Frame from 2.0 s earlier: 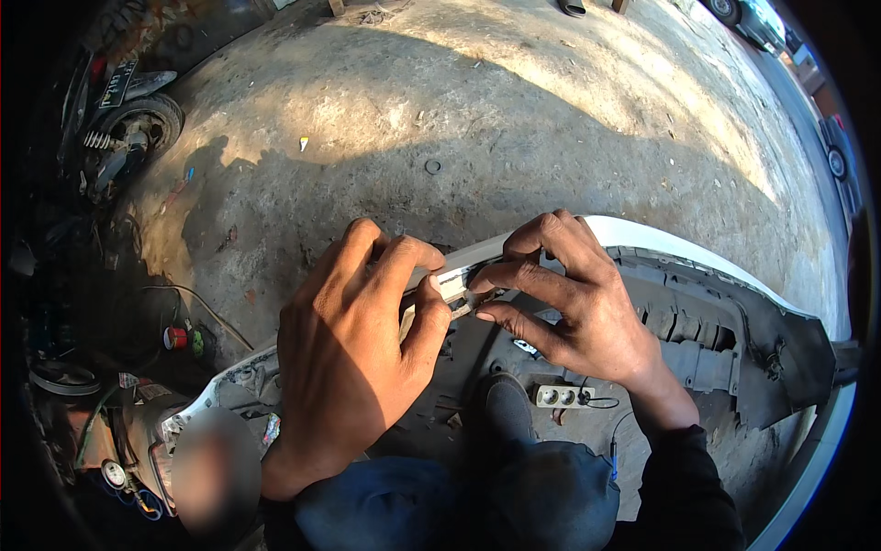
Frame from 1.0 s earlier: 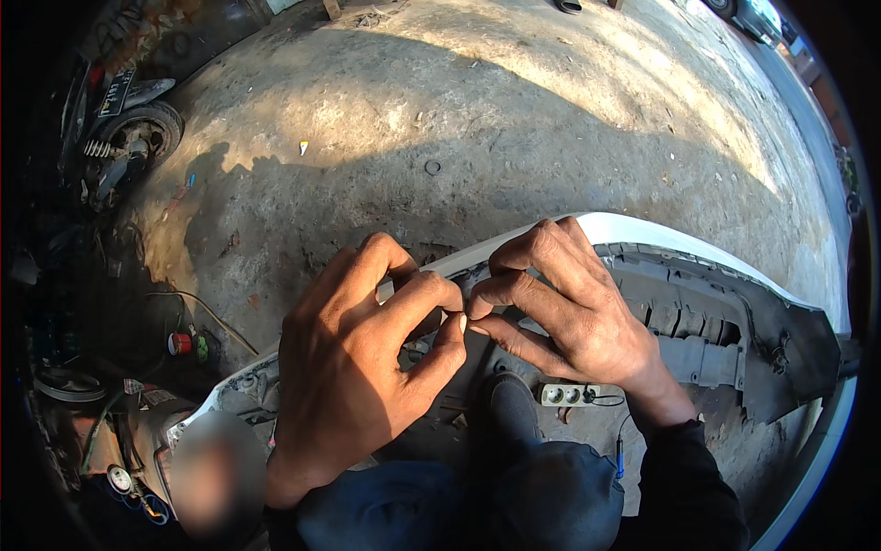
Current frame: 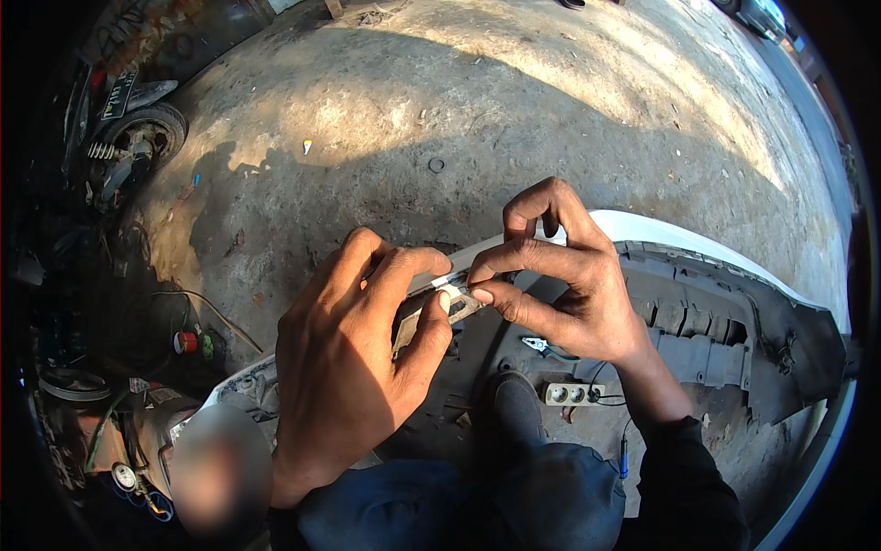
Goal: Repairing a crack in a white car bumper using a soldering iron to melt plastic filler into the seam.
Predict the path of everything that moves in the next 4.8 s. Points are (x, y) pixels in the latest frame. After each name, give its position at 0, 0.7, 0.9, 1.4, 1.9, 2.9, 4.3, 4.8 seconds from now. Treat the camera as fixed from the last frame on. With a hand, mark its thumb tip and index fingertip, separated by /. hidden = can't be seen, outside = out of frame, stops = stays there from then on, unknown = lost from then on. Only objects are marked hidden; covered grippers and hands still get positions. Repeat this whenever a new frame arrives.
left hand: (429, 311)/(435, 268) (431, 306)/(429, 267) (434, 303)/(426, 267) (445, 302)/(431, 270) (439, 305)/(426, 271) stops
right hand: (489, 307)/(483, 277) (479, 299)/(470, 265) (481, 305)/(474, 271) (489, 298)/(479, 265) (489, 302)/(471, 275) (498, 310)/(486, 280) (471, 293)/(469, 264) (473, 293)/(468, 262)

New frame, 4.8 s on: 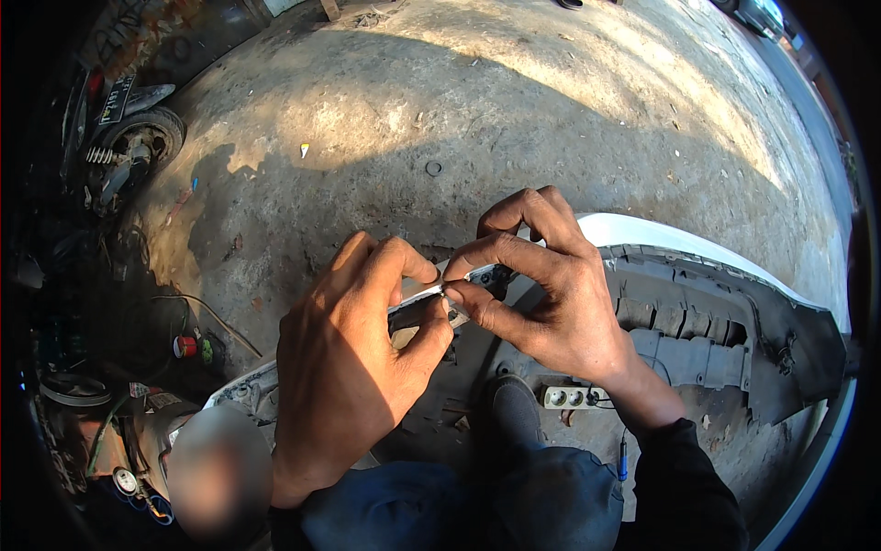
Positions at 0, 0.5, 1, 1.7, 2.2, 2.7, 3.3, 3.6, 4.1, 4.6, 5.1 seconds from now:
blue soldering iron: (622, 460) (622, 460) (622, 460) (632, 450) (735, 326) (609, 323) (605, 310) (595, 310) (593, 305) (582, 292) (578, 262)
left hand: (430, 312)/(415, 288) (415, 312)/(406, 284) (380, 283)/(367, 281) (401, 310)/(388, 297) (430, 306)/(418, 287) stops
right hand: (467, 302)/(462, 272) (584, 250)/(583, 230) (637, 436)/(642, 435) (624, 445)/(628, 446) (771, 331)/(751, 305) (706, 312)/(690, 274) (712, 297)/(694, 269) (715, 290)/(689, 265) (716, 281)/(688, 263) (722, 261)/(681, 246) (696, 184)/(681, 190)

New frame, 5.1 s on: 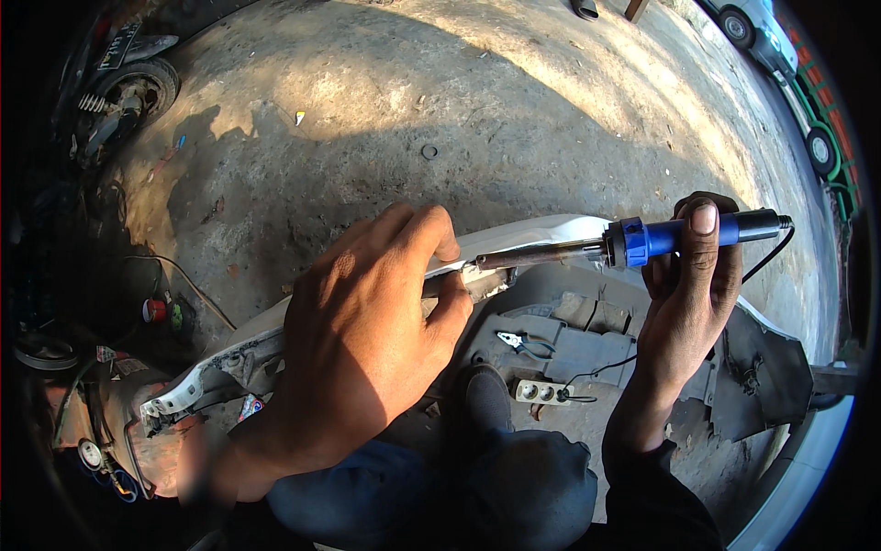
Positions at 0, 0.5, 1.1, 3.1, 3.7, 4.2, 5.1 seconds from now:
blue soldering iron: (633, 242) (634, 240) (635, 264) (633, 285) (639, 294) (630, 296) (624, 322)
right hand: (705, 199)/(687, 203) (703, 194)/(687, 189) (714, 232)/(709, 223) (707, 262)/(704, 258) (719, 291)/(708, 277) (710, 290)/(699, 278) (707, 334)/(692, 321)

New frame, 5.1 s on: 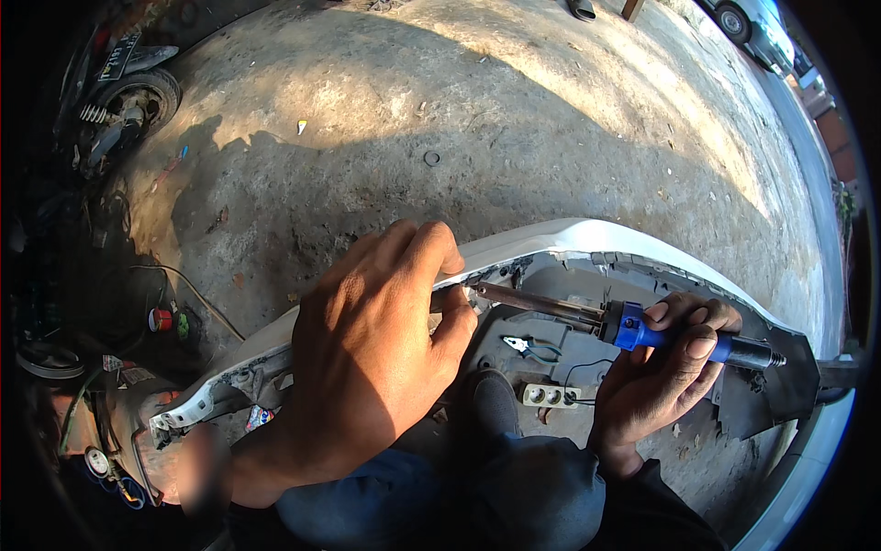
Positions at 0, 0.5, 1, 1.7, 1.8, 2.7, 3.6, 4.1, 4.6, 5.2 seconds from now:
blue soldering iron: (628, 326) (634, 337) (621, 341) (614, 354) (615, 352) (616, 351) (614, 357) stops
left hand: (452, 302)/(444, 273) (450, 299)/(443, 275) (447, 299)/(439, 275) (439, 332)/(445, 272) (435, 333)/(443, 275) (441, 334)/(448, 278) stops
right hand: (710, 337)/(696, 323) (714, 370)/(706, 339) (696, 371)/(690, 347) (680, 399)/(681, 375) (677, 395)/(681, 370) (675, 390)/(677, 368) (673, 407)/(680, 377) (672, 411)/(680, 380) (681, 411)/(683, 379) (670, 415)/(681, 384)

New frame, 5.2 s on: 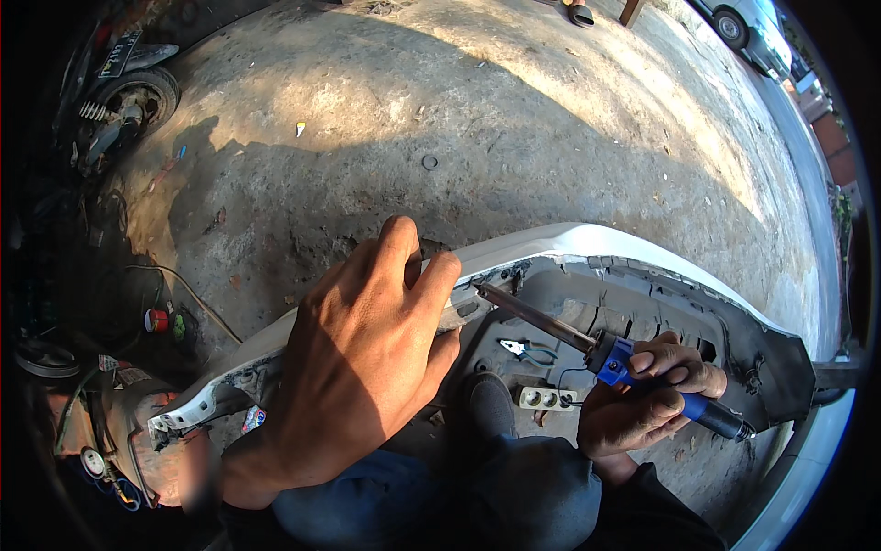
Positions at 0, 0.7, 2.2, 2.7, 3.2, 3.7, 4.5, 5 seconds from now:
right hand: (667, 410)/(677, 382) (659, 414)/(680, 385) (649, 406)/(671, 393) (647, 409)/(673, 389) (645, 413)/(673, 389) (649, 412)/(675, 387) (641, 405)/(671, 390) (650, 415)/(673, 386)

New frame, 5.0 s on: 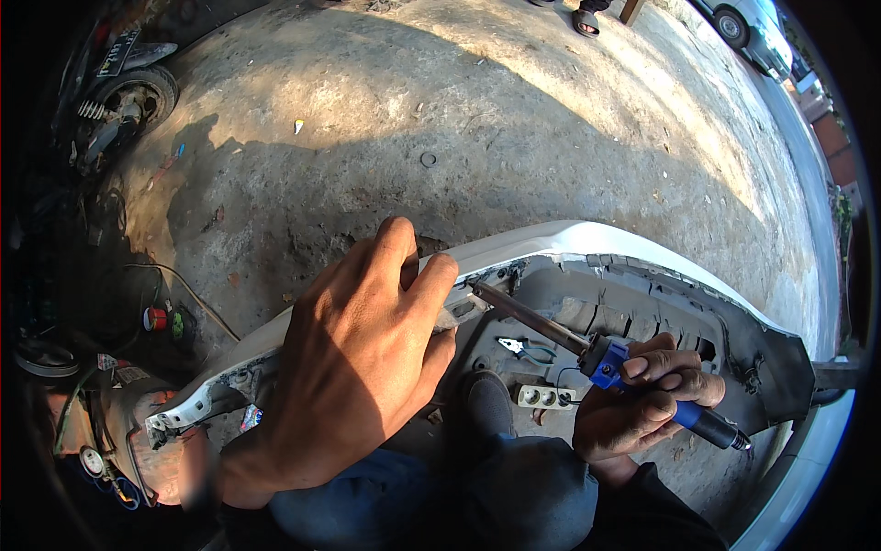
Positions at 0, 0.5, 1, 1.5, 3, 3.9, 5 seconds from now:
blue soldering iron: (607, 362) (612, 360) (610, 354) (609, 360) (604, 364) (608, 355) (618, 323)
right hand: (650, 417)/(673, 387) (671, 417)/(676, 382) (674, 405)/(675, 377) (667, 408)/(673, 383) (658, 418)/(674, 385) (667, 397)/(674, 371) (690, 348)/(670, 318)

